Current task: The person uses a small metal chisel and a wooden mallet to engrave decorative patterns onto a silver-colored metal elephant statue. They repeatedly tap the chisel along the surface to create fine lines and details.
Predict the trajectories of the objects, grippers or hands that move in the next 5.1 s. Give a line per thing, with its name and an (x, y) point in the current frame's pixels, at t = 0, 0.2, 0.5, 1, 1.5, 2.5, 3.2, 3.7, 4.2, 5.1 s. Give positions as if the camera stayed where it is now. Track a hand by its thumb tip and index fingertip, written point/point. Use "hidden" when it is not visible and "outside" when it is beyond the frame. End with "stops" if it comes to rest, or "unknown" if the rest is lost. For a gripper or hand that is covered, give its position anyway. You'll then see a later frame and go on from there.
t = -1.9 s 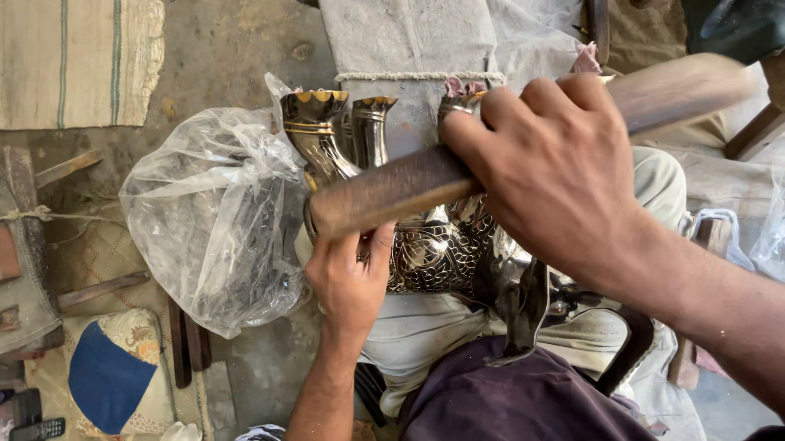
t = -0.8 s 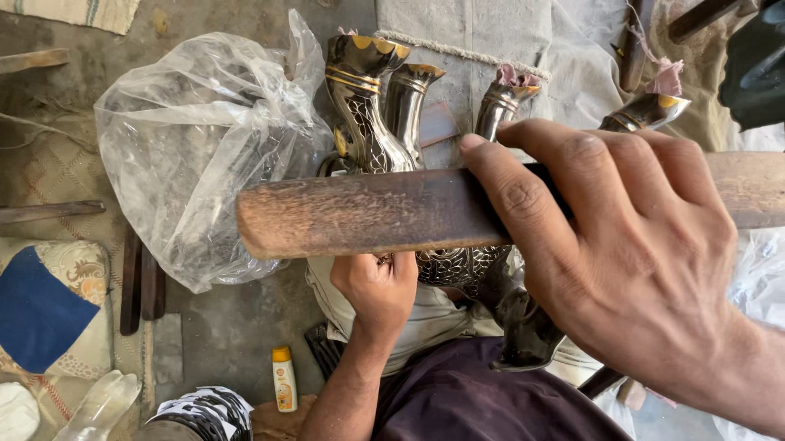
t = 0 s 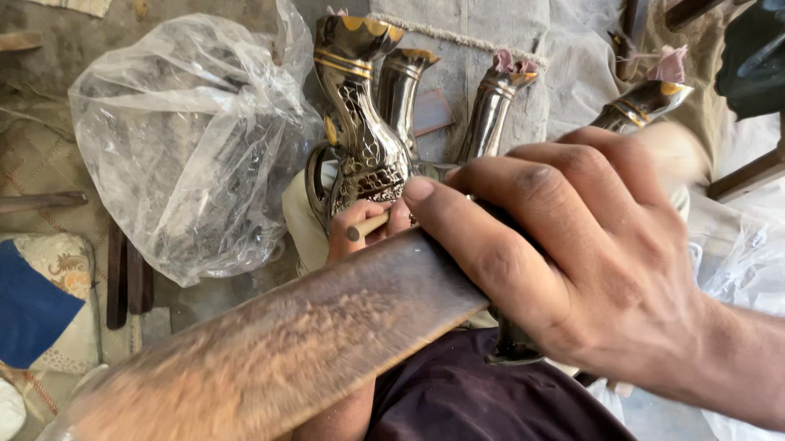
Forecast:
flat wooden mallet stick: (442, 276) (523, 211) (426, 231) (474, 199) (515, 180) (754, 131) (749, 224) (757, 216) (769, 228) (774, 219)
small metal chisel: (370, 225) hidden hidden hidden hidden (273, 228) (269, 242) (278, 240) (279, 237) (282, 168)
left hand: (408, 216)/(401, 213) (407, 213)/(398, 209) (417, 222)/(391, 209) (407, 214)/(400, 206) (411, 217)/(394, 202) (318, 230)/(281, 219) (295, 244)/(268, 225) (310, 245)/(277, 222) (304, 241)/(282, 220) (324, 190)/(280, 149)
right hand: (468, 225)/(426, 170) (468, 199)/(418, 154) (450, 196)/(402, 137) (449, 204)/(385, 153) (438, 190)/(396, 148) (686, 187)/(731, 144) (690, 236)/(696, 244) (686, 238)/(693, 245) (694, 248)/(708, 253) (701, 247)/(738, 239)

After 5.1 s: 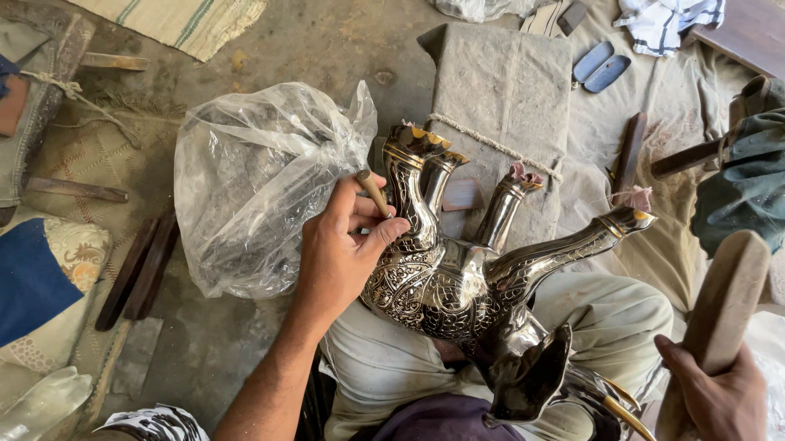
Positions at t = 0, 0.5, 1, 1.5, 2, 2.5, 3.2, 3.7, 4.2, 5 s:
flat wooden mallet stick: (714, 331) (671, 291) (676, 245) (604, 221) (610, 239) (643, 281) (563, 177) (516, 152) (514, 170) (515, 154)
small metal chisel: (377, 197) (420, 179) (433, 218) (440, 222) (436, 223) (326, 221) (388, 223) (395, 209) stops
left hand: (404, 221)/(378, 184) (433, 201)/(419, 170) (445, 233)/(434, 196) (450, 234)/(442, 205) (444, 228)/(435, 206) (355, 236)/(334, 211) (406, 232)/(393, 214) (412, 224)/(396, 209) stops
right hand: (662, 346)/(688, 345) (634, 322)/(678, 296) (624, 277)/(664, 255) (617, 234)/(625, 196) (605, 235)/(610, 208) (621, 311)/(649, 279) (617, 196)/(587, 132) (570, 168)/(530, 100) (549, 171)/(511, 129) (547, 170)/(517, 123)

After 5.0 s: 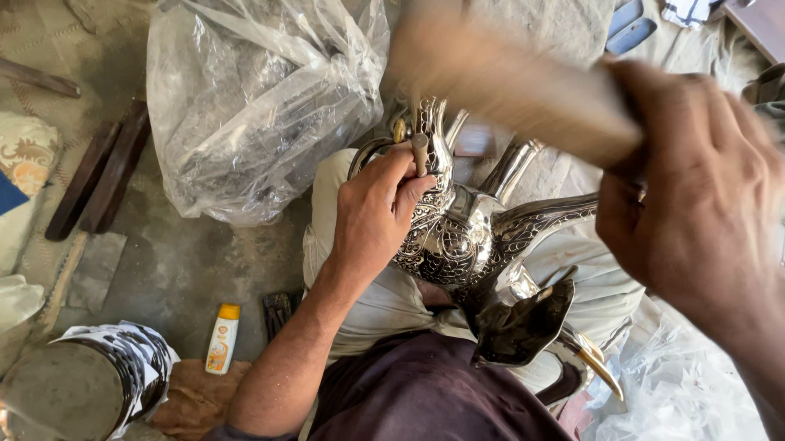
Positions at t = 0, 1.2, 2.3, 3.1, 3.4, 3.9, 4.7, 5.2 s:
flat wooden mallet stick: (589, 120) (560, 105) (599, 147) (609, 157) (600, 146) (605, 157) (604, 161) (547, 169)
small metal chisel: (421, 158) (414, 163) (418, 175) (425, 171) (427, 173) (432, 172) (434, 174) (414, 181)
left hand: (431, 181)/(418, 163) (430, 178)/(416, 172) (430, 185)/(419, 169) (430, 192)/(423, 166) (432, 195)/(424, 167) (433, 198)/(428, 171) (434, 195)/(438, 161) (420, 200)/(414, 180)
right hand: (618, 145)/(608, 82) (603, 132)/(605, 67) (622, 152)/(607, 89) (635, 174)/(623, 102) (625, 176)/(613, 114) (610, 176)/(614, 124) (615, 181)/(619, 112) (591, 199)/(585, 136)

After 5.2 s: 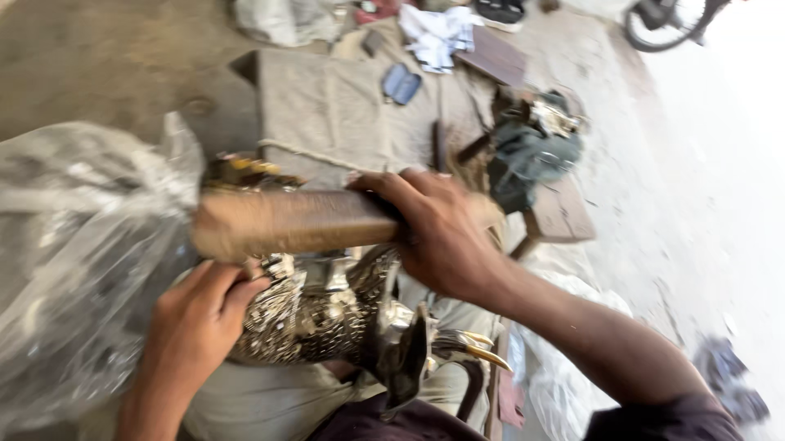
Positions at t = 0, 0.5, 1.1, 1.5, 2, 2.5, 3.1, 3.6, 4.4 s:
flat wooden mallet stick: (356, 218) (327, 219) (376, 195) (383, 211) (397, 210) (410, 212) (383, 159) (393, 191) (405, 161)
small metal chisel: (251, 269) (243, 265) (277, 254) (284, 256) (224, 262) (256, 263) (259, 258) (264, 258) (273, 258)
left hand: (265, 284)/(251, 269) (265, 282)/(249, 265) (282, 276)/(274, 245) (286, 278)/(282, 246) (256, 273)/(241, 262) (274, 278)/(256, 256) (273, 280)/(258, 259) (275, 279)/(261, 254) (278, 282)/(272, 254)
right hand: (401, 227)/(368, 184) (385, 236)/(374, 200) (371, 245)/(386, 211) (382, 252)/(388, 211) (417, 246)/(419, 197) (420, 207)/(385, 176) (413, 199)/(385, 152) (414, 205)/(395, 167) (406, 228)/(393, 181)

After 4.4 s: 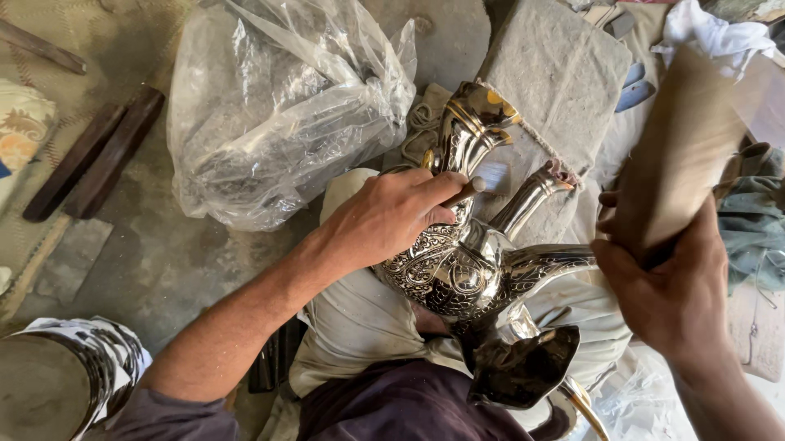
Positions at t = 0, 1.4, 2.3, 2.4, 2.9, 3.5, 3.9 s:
flat wooden mallet stick: (669, 172) (628, 238) (636, 245) (720, 208) (608, 250) (632, 208) (670, 187)
left hand: (452, 218)/(462, 190) (454, 227)/(470, 194) (459, 230)/(475, 195) (459, 231)/(477, 195) (453, 219)/(453, 192) (454, 217)/(461, 189) (451, 221)/(461, 195)
right hand: (611, 239)/(638, 186) (619, 248)/(655, 185) (641, 268)/(674, 207) (645, 268)/(678, 210) (608, 246)/(598, 200) (640, 251)/(658, 197) (638, 254)/(653, 193)

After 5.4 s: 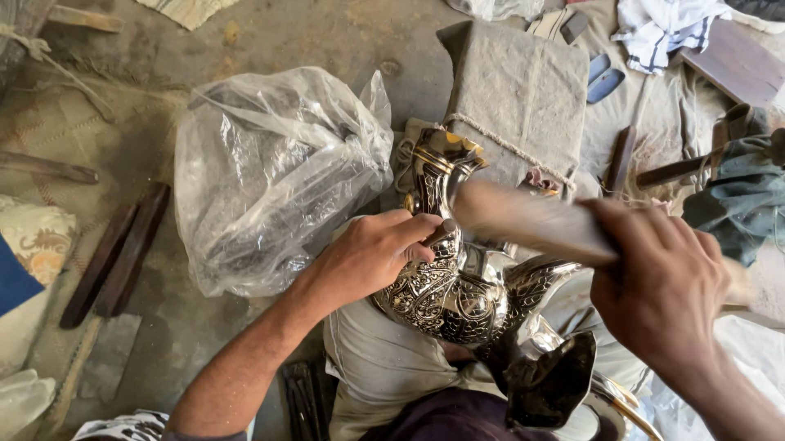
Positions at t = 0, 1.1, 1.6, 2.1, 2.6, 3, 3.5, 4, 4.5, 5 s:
flat wooden mallet stick: (601, 240) (581, 237) (582, 196) (627, 170) (588, 213) (592, 224) (605, 219) (594, 212) (722, 268) (654, 380)
small metal chisel: (437, 235) (418, 230) (431, 222) (435, 226) (440, 237) (435, 242) (438, 238) (439, 237) (302, 261) (325, 253)
left hand: (416, 246)/(442, 227) (428, 249)/(434, 229) (433, 246)/(437, 219) (433, 249)/(442, 223) (430, 254)/(447, 227) (429, 255)/(446, 229) (427, 245)/(448, 228) (428, 252)/(446, 234) (325, 262)/(315, 254) (344, 267)/(336, 242)
right hand: (599, 250)/(607, 203) (601, 246)/(583, 205) (593, 213)/(593, 157) (600, 229)/(600, 178) (602, 240)/(607, 192) (610, 235)/(601, 201) (623, 232)/(620, 197) (613, 237)/(591, 188) (684, 310)/(724, 289) (616, 385)/(622, 376)

